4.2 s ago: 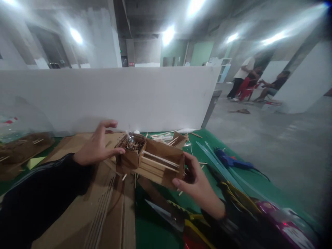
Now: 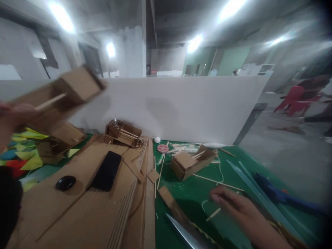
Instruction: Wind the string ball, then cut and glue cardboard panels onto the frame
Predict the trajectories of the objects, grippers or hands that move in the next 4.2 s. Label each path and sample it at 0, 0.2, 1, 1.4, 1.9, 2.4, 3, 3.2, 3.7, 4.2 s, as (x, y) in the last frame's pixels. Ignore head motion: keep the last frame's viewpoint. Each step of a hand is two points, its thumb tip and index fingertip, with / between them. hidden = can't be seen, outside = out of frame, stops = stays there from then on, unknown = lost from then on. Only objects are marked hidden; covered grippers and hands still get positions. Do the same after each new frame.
cardboard frame with axle and string: hidden hidden (194, 187) (190, 184) (186, 184) (171, 187) (162, 192) (162, 192) (163, 191) (159, 189)
scissors with red and yellow handles: (192, 242) (192, 242) (192, 242) (192, 242) (192, 242) (192, 242) (192, 242) (192, 242) (192, 242) outside
right hand: (211, 195)/(210, 199) (220, 201)/(209, 180) (219, 217)/(204, 179) (218, 211)/(192, 188) (215, 209)/(189, 188) (214, 216)/(196, 198) (193, 216)/(186, 211) (199, 219)/(191, 220) (203, 219)/(200, 229) outside

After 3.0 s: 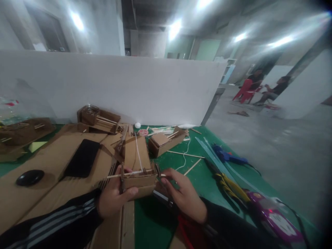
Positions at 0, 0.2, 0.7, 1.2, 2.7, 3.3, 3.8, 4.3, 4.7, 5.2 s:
cardboard frame with axle and string: (139, 166) (139, 166) (140, 165) (137, 165) (138, 161) (138, 157) (140, 155) (140, 155) (139, 155) (129, 161)
L-shaped cardboard piece: (183, 237) (183, 237) (183, 237) (183, 237) (215, 173) (174, 154) (175, 157) (177, 157) (169, 151) (199, 179)
scissors with red and yellow handles: (175, 207) (175, 207) (175, 207) (181, 211) hidden (197, 197) stops
left hand: (133, 186)/(131, 175) (134, 187)/(131, 175) (133, 187)/(133, 174) (130, 182)/(131, 169) (133, 181)/(133, 165) (135, 186)/(134, 160) (134, 183)/(138, 161) (135, 180)/(137, 165) (136, 182)/(136, 162) (135, 196)/(132, 189)
right hand: (164, 179)/(158, 176) (167, 178)/(162, 181) (171, 178)/(169, 187) (191, 224)/(183, 210) (187, 196)/(184, 191) (154, 170)/(156, 171) (151, 173)/(155, 175) (160, 177)/(159, 164) (162, 175)/(161, 175) (162, 180)/(158, 173)

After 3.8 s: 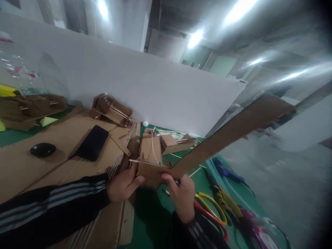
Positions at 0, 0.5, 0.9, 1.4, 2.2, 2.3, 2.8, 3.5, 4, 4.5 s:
cardboard frame with axle and string: (150, 152) (150, 152) (150, 152) (140, 155) (131, 152) (131, 152) (139, 159) (160, 198) (165, 202) (165, 205)
L-shaped cardboard piece: (189, 160) (189, 161) (180, 154) (206, 186) (197, 208) (197, 208) (188, 161) (188, 133) (198, 140) (193, 142)
left hand: (142, 176)/(148, 157) (143, 174)/(145, 161) (145, 176)/(146, 158) (142, 189)/(140, 182) (140, 191)/(141, 192) (140, 192)/(141, 192) (148, 191)/(144, 180) (157, 172)/(163, 157) (158, 177)/(162, 161) (160, 175)/(164, 160)
right hand: (163, 170)/(163, 174) (169, 176)/(169, 164) (170, 174)/(169, 175) (168, 179)/(167, 172) (164, 181)/(165, 171) (164, 180)/(164, 171) (166, 178)/(163, 173) (192, 170)/(194, 181) (191, 179)/(190, 186) (190, 180)/(190, 187)

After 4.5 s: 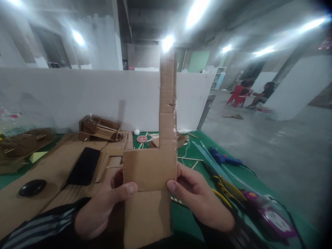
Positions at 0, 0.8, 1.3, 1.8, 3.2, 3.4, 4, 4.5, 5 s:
cardboard frame with axle and string: (147, 211) (114, 155) (106, 161) (125, 159) (137, 164) (136, 165) (134, 166) (134, 163) (134, 163)
L-shaped cardboard piece: (167, 142) (178, 143) (185, 195) (178, 200) (164, 197) (164, 197) (165, 196) (177, 198) (180, 198)
yellow patterned pencil: (176, 200) (176, 200) (163, 223) (232, 177) (177, 215) (177, 215) (193, 219) (190, 205) (188, 202)
left hand: (138, 183)/(145, 166) (129, 189)/(120, 185) (126, 201)/(129, 199) (136, 195)/(137, 200) (140, 198)/(151, 201) (137, 198)/(147, 199) (137, 197)/(149, 194) (136, 198)/(145, 198) (137, 198)/(147, 198)
right hand: (168, 179)/(172, 186) (171, 193)/(170, 192) (179, 226)/(173, 226) (249, 179)/(225, 175) (162, 214)/(165, 190) (161, 216)/(166, 189) (170, 196)/(172, 195) (158, 201)/(165, 217) (161, 193)/(166, 209)

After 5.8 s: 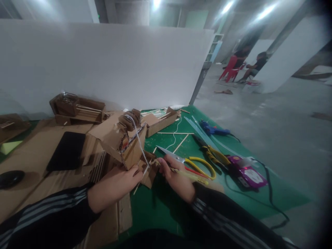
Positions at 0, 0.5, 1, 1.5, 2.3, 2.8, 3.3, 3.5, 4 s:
cardboard frame with axle and string: (122, 142) (122, 139) (100, 127) (130, 166) (132, 172) (130, 168) (133, 158) (133, 152) (142, 169)
L-shaped cardboard piece: (192, 178) (164, 167) (177, 148) (172, 146) (158, 143) (158, 146) (180, 136) (200, 113) (159, 107)
yellow patterned pencil: (186, 176) (182, 191) (203, 188) (197, 186) (185, 180) (204, 175) (213, 135) (284, 144) (207, 128)
left hand: (129, 174)/(144, 172) (126, 173)/(138, 170) (121, 156)/(122, 151) (113, 160)/(123, 141) (120, 158)/(131, 132) (117, 145)/(123, 126) (114, 140)/(124, 127) (123, 148)/(130, 130) (128, 158)/(134, 140)
right hand: (159, 158)/(162, 170) (169, 172)/(168, 164) (184, 167)/(190, 160) unknown

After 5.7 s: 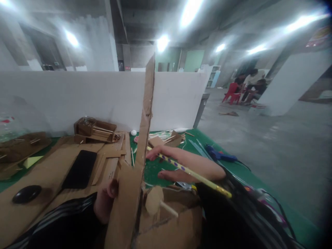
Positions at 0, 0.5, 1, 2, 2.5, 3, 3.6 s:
cardboard frame with axle and string: hidden (153, 226) (147, 221) (161, 225) (158, 223) (158, 226) (159, 229)
L-shaped cardboard piece: hidden (130, 164) (134, 156) (174, 160) (172, 160) (176, 152) (182, 142)
yellow patterned pencil: (187, 170) (158, 185) (178, 172) (204, 204) (223, 196) (190, 159) (177, 165)
right hand: (161, 177)/(148, 161) (136, 201)/(117, 183) (148, 195)/(146, 178) (173, 194)/(170, 177) (193, 176)/(179, 168) (146, 175)/(165, 185) (139, 185)/(152, 189)

